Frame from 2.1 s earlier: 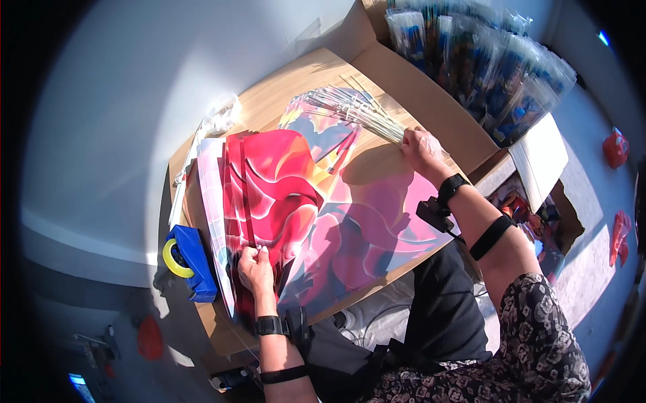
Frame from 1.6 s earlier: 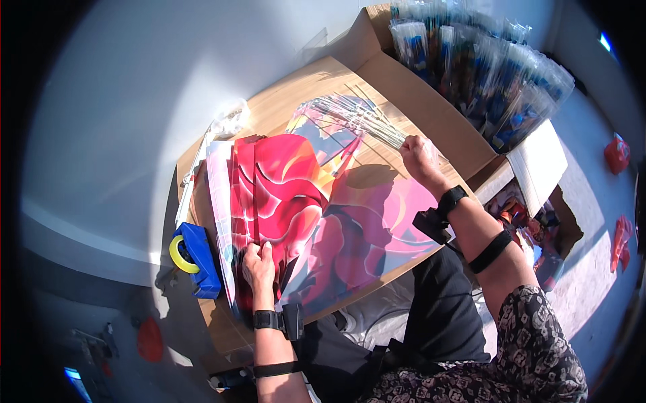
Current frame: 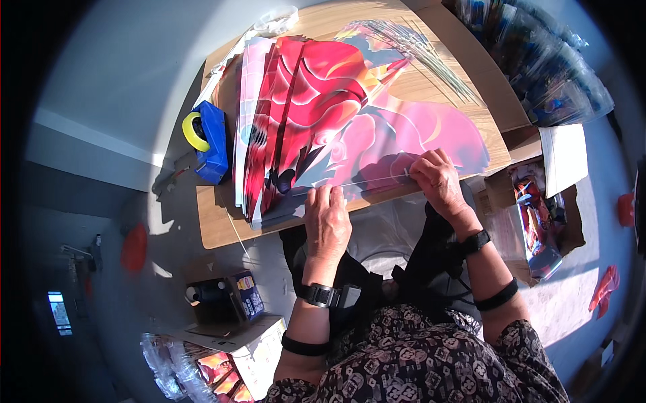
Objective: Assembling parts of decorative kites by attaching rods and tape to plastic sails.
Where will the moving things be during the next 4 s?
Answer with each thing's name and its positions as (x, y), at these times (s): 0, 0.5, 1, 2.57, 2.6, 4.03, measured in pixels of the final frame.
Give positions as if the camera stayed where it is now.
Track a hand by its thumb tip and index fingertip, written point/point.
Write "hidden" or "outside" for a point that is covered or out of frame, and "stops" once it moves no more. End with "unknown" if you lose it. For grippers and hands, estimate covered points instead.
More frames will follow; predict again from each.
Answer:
thin kite rod: (376, 180) (397, 177) (390, 176) (420, 170) stops
left hand: (342, 202)/(340, 189) (375, 214)/(356, 184) (373, 214)/(354, 182) (364, 216)/(351, 184) stops
right hand: (415, 175)/(417, 173) (444, 170)/(445, 168) (421, 172)/(422, 169) (375, 184)/(379, 175) stops

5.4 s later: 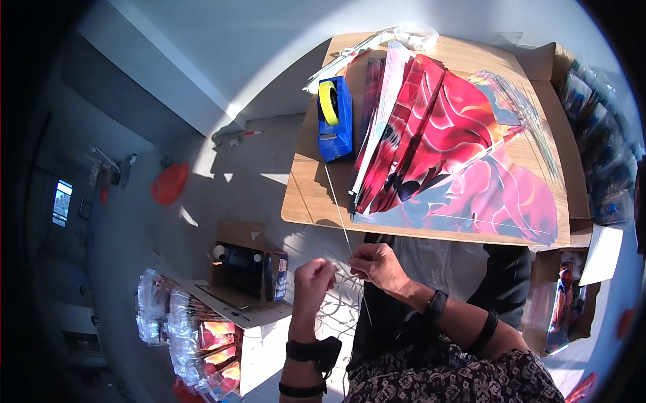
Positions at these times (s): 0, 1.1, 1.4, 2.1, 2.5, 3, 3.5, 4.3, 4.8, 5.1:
thin pale stick: (348, 245) (363, 222) (344, 228) (343, 230) (341, 223) stops
long clear tape strip: hidden hidden hidden (345, 173) (341, 143) (343, 147) (356, 168) (483, 240) (483, 222) (482, 220)
left hand: (336, 264)/(338, 272) (340, 205)/(338, 214) (346, 308)/(344, 315) (331, 319)/(326, 318) (337, 320)/(332, 320) (334, 322)/(332, 323) (323, 320)/(322, 320) (414, 234)/(417, 231) (415, 212)/(416, 213) (418, 209)/(421, 210)
right hand: (351, 260)/(352, 264) (356, 232)/(358, 237) (345, 237)/(347, 243) (336, 200)/(337, 201) (341, 139)/(341, 142) (339, 150)/(340, 153) (361, 146)/(366, 147) (549, 246)/(549, 248) (545, 233)/(547, 236) (546, 232)/(549, 237)

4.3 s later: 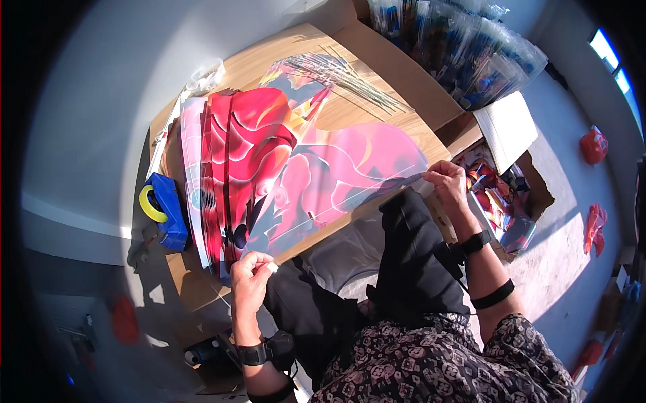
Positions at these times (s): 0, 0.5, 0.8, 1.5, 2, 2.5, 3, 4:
long clear tape strip: (350, 219) (343, 201) (341, 200) (345, 201) (346, 202) (344, 202) (344, 202) hidden
left hand: (271, 266)/(273, 261) (264, 245)/(265, 245) (266, 240)/(268, 239) (270, 236)/(266, 238) (271, 239)/(261, 240) (322, 249)/(297, 222) (191, 258)/(188, 256) (172, 239)/(176, 243)
right hand: (425, 174)/(427, 176) (415, 164)/(421, 165) (415, 162)/(423, 164) (416, 160)/(425, 164) (419, 161)/(430, 165) (385, 214)/(381, 174) (378, 188)/(377, 166) (342, 187)/(348, 181)

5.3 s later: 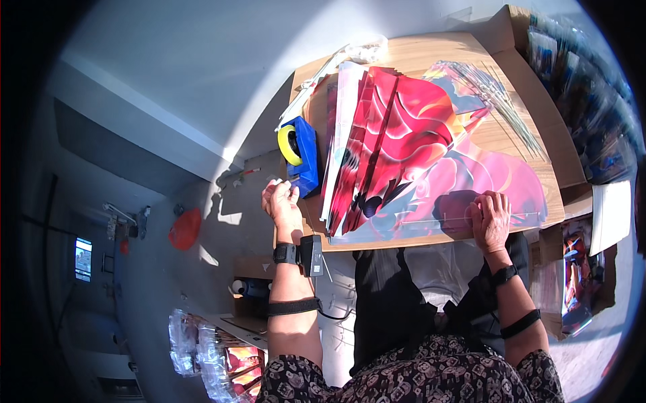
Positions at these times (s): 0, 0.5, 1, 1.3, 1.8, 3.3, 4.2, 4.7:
short clear tape piece: (289, 182) (299, 198) (395, 208) (445, 215) (445, 218) (432, 219) (437, 220) hidden
left hand: (285, 181)/(273, 180) (305, 193)/(301, 199) (390, 208)/(379, 201) (439, 211)/(432, 204) (438, 209)/(434, 207) (421, 208)/(430, 220) (439, 233)/(432, 209) (426, 241)/(411, 208)
right hand: (474, 205)/(480, 202) (475, 206)/(481, 203) (477, 240)/(483, 218) (463, 250)/(476, 218) (458, 254)/(469, 218) (450, 256)/(450, 220) (446, 256)/(451, 215) (466, 245)/(483, 208)

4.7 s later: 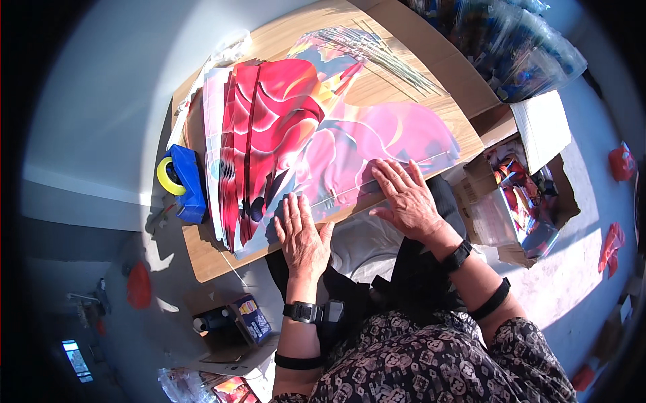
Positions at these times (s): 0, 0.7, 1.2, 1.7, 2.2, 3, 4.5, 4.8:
pink and red printed kite sail: (358, 156) (360, 158) (301, 101) (281, 116) (275, 122) stops
thin kite rod: hidden hidden hidden (398, 71) (334, 156) (347, 192) (364, 184) (362, 185)
left hand: (330, 222)/(300, 196) (319, 218)/(292, 194) (277, 174)/(269, 173) (262, 165)/(251, 155) (352, 197)/(352, 196) (313, 213)/(314, 207) unknown
right hand: (373, 213)/(378, 169) (430, 137)/(433, 135) (422, 99)/(428, 99) (406, 94)/(408, 95) (355, 226)/(358, 228) (384, 183)/(386, 175) (404, 170)/(405, 169) (393, 175)/(393, 172)

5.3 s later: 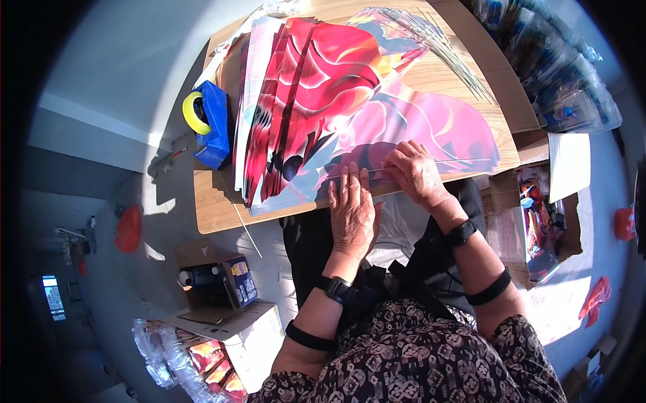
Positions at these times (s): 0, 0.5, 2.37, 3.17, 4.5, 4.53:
thin pale stick: (245, 229) (245, 229) (234, 211) (245, 228) (239, 235) (240, 229)
left hand: (379, 203)/(362, 171) (377, 203)/(364, 170) (253, 230)/(257, 237) (201, 177)/(203, 175) (273, 316)/(269, 318) (272, 319)/(267, 321)
right hand: (387, 173)/(391, 165) (380, 172)/(385, 165) (309, 232)/(310, 226) (256, 242)/(259, 247) (248, 233)/(252, 231) (248, 226)/(251, 222)

